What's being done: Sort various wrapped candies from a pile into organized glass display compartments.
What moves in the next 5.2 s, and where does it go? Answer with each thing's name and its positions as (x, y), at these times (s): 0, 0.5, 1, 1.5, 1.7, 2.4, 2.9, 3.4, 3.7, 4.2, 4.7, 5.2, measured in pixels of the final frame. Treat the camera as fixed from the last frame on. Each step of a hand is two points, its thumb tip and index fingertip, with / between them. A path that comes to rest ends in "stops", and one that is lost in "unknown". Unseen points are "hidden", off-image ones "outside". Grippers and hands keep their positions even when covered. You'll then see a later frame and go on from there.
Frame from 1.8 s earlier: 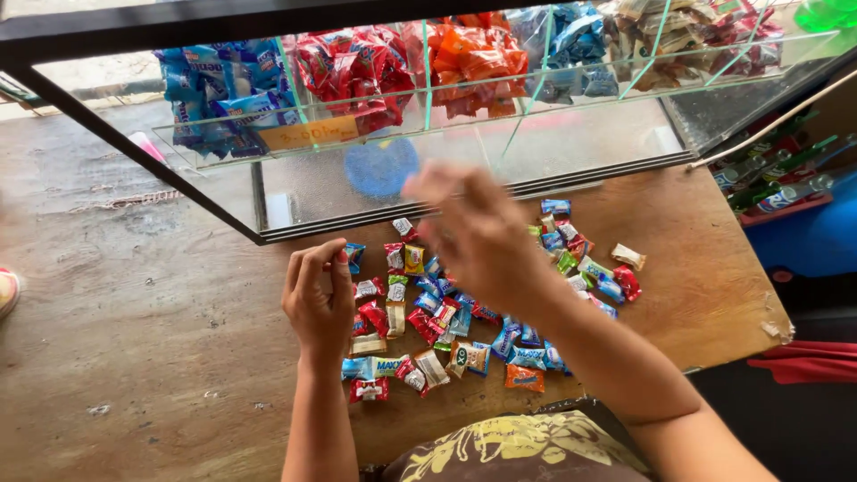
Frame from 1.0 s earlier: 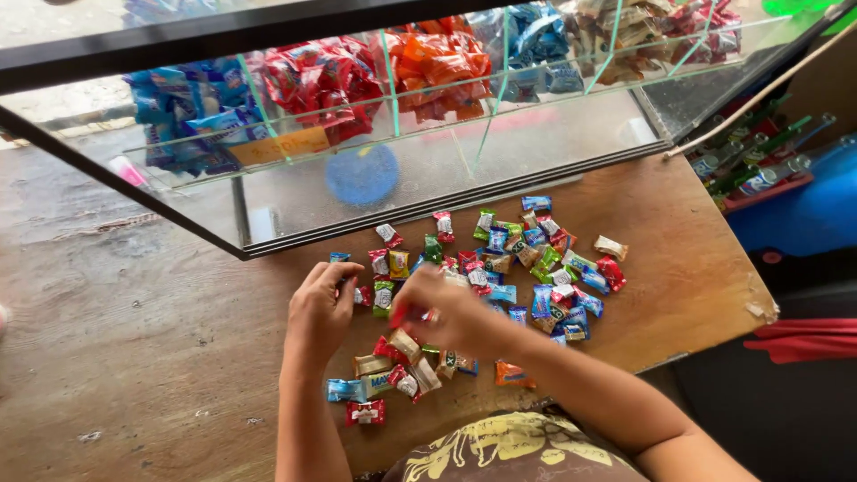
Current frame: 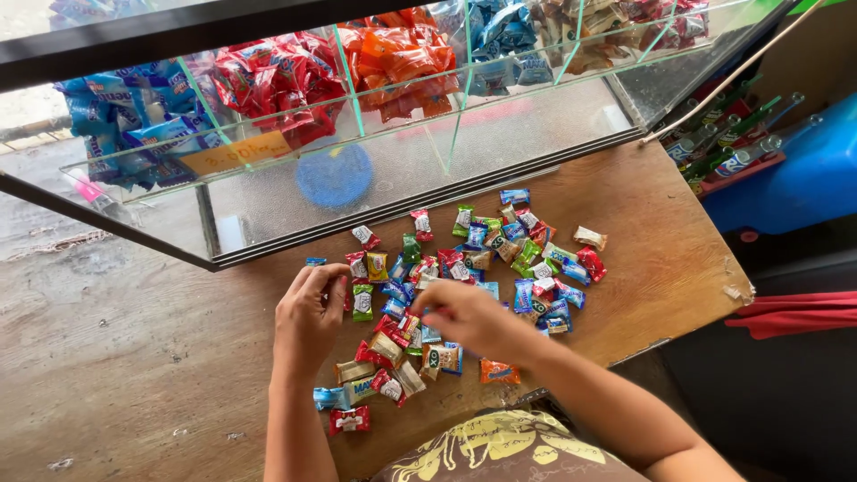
bunch of red candies: (452, 293) (426, 316) (570, 271) (488, 265) (459, 263) (599, 266) (592, 257) (456, 338) (463, 297) (279, 157) (245, 114) hidden
red wrapped candy: (374, 356) (374, 356) (380, 343) (332, 376) (311, 377) (328, 341) (340, 335) (444, 335) hidden hidden hidden hidden
left hand: (341, 277)/(345, 267) (344, 302)/(350, 293) (376, 354)/(364, 335) (321, 376)/(330, 364) (309, 375)/(319, 363) (313, 343)/(318, 329) (328, 336)/(330, 322) (445, 330)/(436, 307) (322, 300)/(312, 289) (302, 302)/(296, 293) (287, 316)/(282, 307) (293, 314)/(287, 303)
right hand: (428, 319)/(424, 311) (422, 331)/(424, 313) (576, 234)/(564, 248) (435, 269)/(437, 262) (448, 271)/(451, 260) (584, 266)/(600, 262) (572, 258)/(568, 258) (475, 291)/(429, 312) (462, 267)/(436, 266) (276, 174)/(249, 148) (231, 94)/(207, 15) (354, 311)/(337, 284)

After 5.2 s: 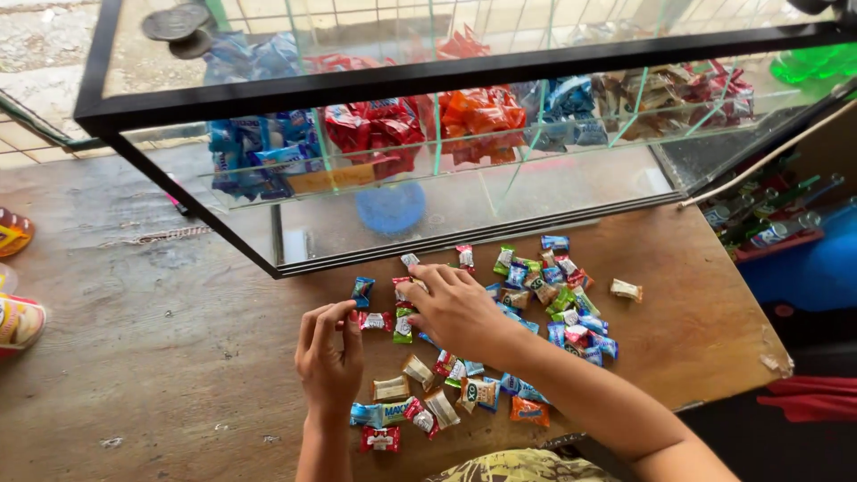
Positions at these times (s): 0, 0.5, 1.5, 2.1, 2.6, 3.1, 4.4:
bunch of red-and-white candies: hidden hidden (464, 266) (531, 326) (517, 344) (515, 317) (472, 358)
red-and-white candy: (374, 321) (374, 321) (366, 317) (402, 322) hidden hidden hidden
left hand: (352, 314)/(350, 303) (357, 316)/(357, 304) (370, 317)/(376, 302) (399, 324)/(397, 313) (416, 330)/(416, 315) (406, 352)/(404, 330) (430, 344)/(463, 334)
right hand: (408, 318)/(397, 290) (409, 312)/(403, 293) (462, 267)/(478, 260) (547, 282)/(504, 287) (517, 320)/(499, 323) (536, 290)/(503, 288) (500, 326)/(466, 314)

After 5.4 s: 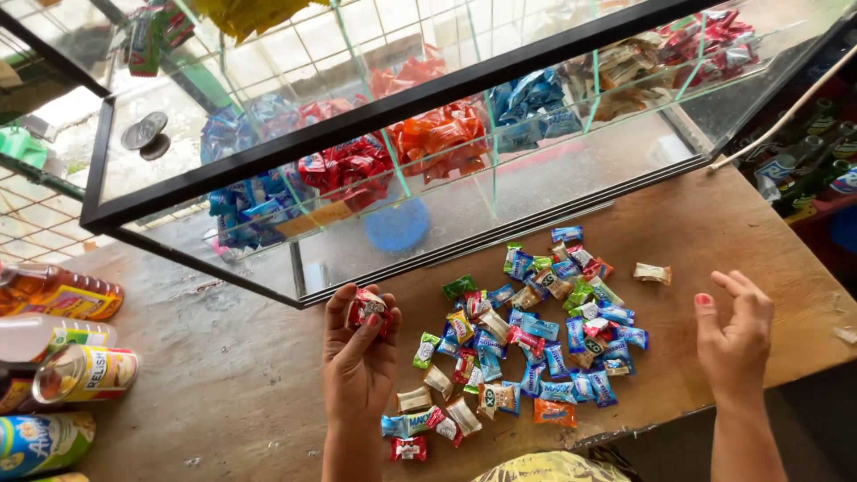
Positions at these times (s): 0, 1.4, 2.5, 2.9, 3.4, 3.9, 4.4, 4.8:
bunch of red-and-white candies: (367, 311) (386, 361) (662, 136) hidden hidden hidden hidden hidden
orange wrapped candy: (597, 269) (597, 269) (597, 269) (597, 269) (597, 269) (552, 294) (498, 323) (411, 395)
left hand: (373, 318)/(351, 288) (381, 334)/(375, 325) (672, 133)/(670, 115) (762, 15)/outside (782, 27)/(794, 5) (617, 278)/(617, 269) (504, 308)/(513, 290) (434, 372)/(423, 363)
right hand: (696, 296)/(711, 280) (702, 295)/(705, 268) (674, 315)/(671, 282) (671, 321)/(665, 286) (686, 321)/(679, 283) (677, 334)/(664, 298) stops

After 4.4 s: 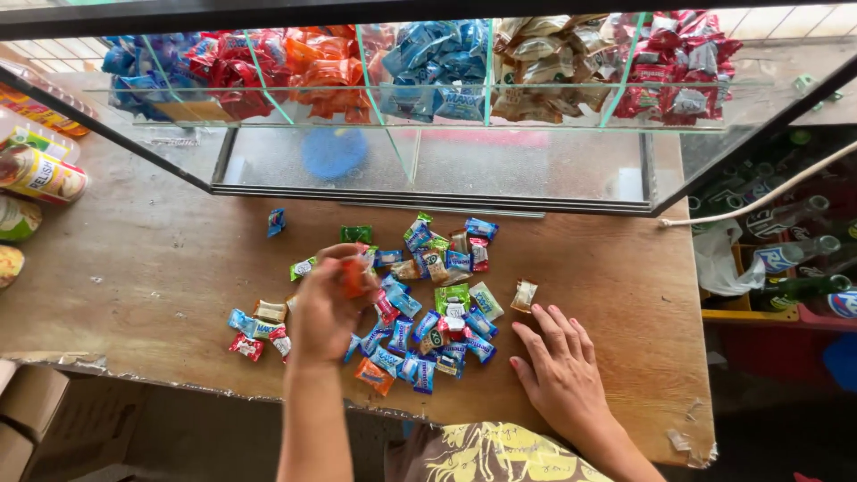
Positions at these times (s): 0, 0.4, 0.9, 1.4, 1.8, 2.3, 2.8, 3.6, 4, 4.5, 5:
handful of red-and-white candies: hidden hidden (253, 344) (284, 343) (287, 335) (276, 329) (303, 318) (360, 294) (486, 247) (587, 204) hidden
orange wrapped candy: (351, 277) (269, 306) (334, 308) stops
left hand: (338, 263)/(357, 252) (281, 294)/(281, 283) (244, 330)/(229, 327) (277, 334)/(270, 337) (283, 323)/(278, 321) (278, 318)/(276, 320) (322, 302)/(308, 296) (364, 277)/(358, 268) (498, 256)/(473, 251) (595, 217)/(585, 194) (721, 35)/(717, 15)

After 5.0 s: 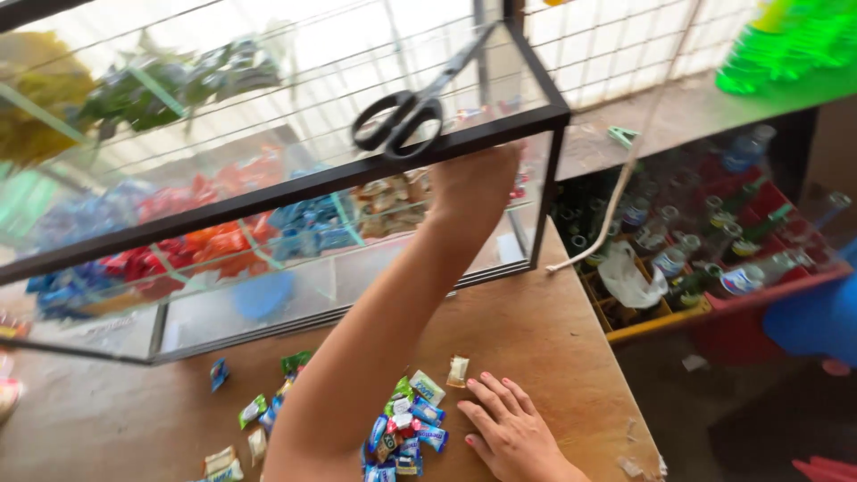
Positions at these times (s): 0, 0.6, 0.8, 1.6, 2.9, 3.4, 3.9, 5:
bunch of blue candies: hidden hidden hidden (352, 440) (275, 474) (280, 476) (285, 478) outside
handful of blue candies: hidden hidden hidden hidden hidden hidden (393, 348) (447, 416)
left hand: (504, 140)/(497, 128) (396, 323)/(383, 284) (294, 412)/(292, 388) (357, 447)/(347, 420) (264, 464)/(280, 448) (343, 440)/(318, 424) (270, 446)/(294, 449) (302, 470)/(295, 477)
right hand: (469, 440)/(462, 405) (467, 441)/(459, 397) (463, 445)/(453, 399) (379, 444)/(356, 430) (364, 434)/(361, 411) (382, 371)/(364, 354) (390, 361)/(381, 352) (428, 418)/(435, 414)

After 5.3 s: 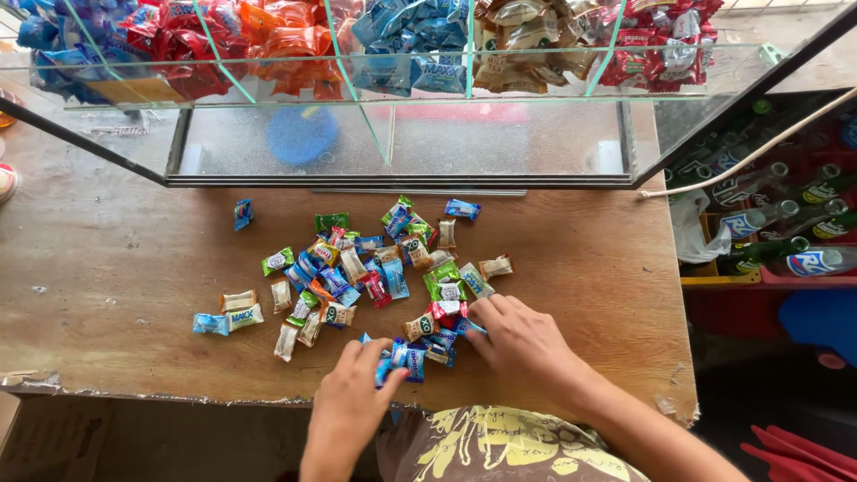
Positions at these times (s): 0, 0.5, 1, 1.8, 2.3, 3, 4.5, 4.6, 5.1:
bunch of blue candies: (384, 367) (407, 357) (397, 355) (378, 350) (350, 350) (413, 311) (47, 117) (28, 90) hidden
handful of blue candies: (473, 325) (486, 322) (445, 335) (475, 338) (408, 344) (419, 320) (57, 124) (38, 97) hidden
left hand: (403, 368)/(390, 339) (422, 356)/(404, 346) (430, 356)/(430, 312) (379, 336)/(379, 329) (348, 334)/(348, 321) (384, 289)/(427, 283) outside outside outside
right hand: (472, 331)/(473, 316) (479, 332)/(492, 316) (459, 354)/(455, 336) (465, 319)/(459, 304) (421, 353)/(400, 335) (426, 300)/(415, 289) (461, 263)/(464, 231) (461, 264)/(463, 233) (462, 264)/(462, 239)

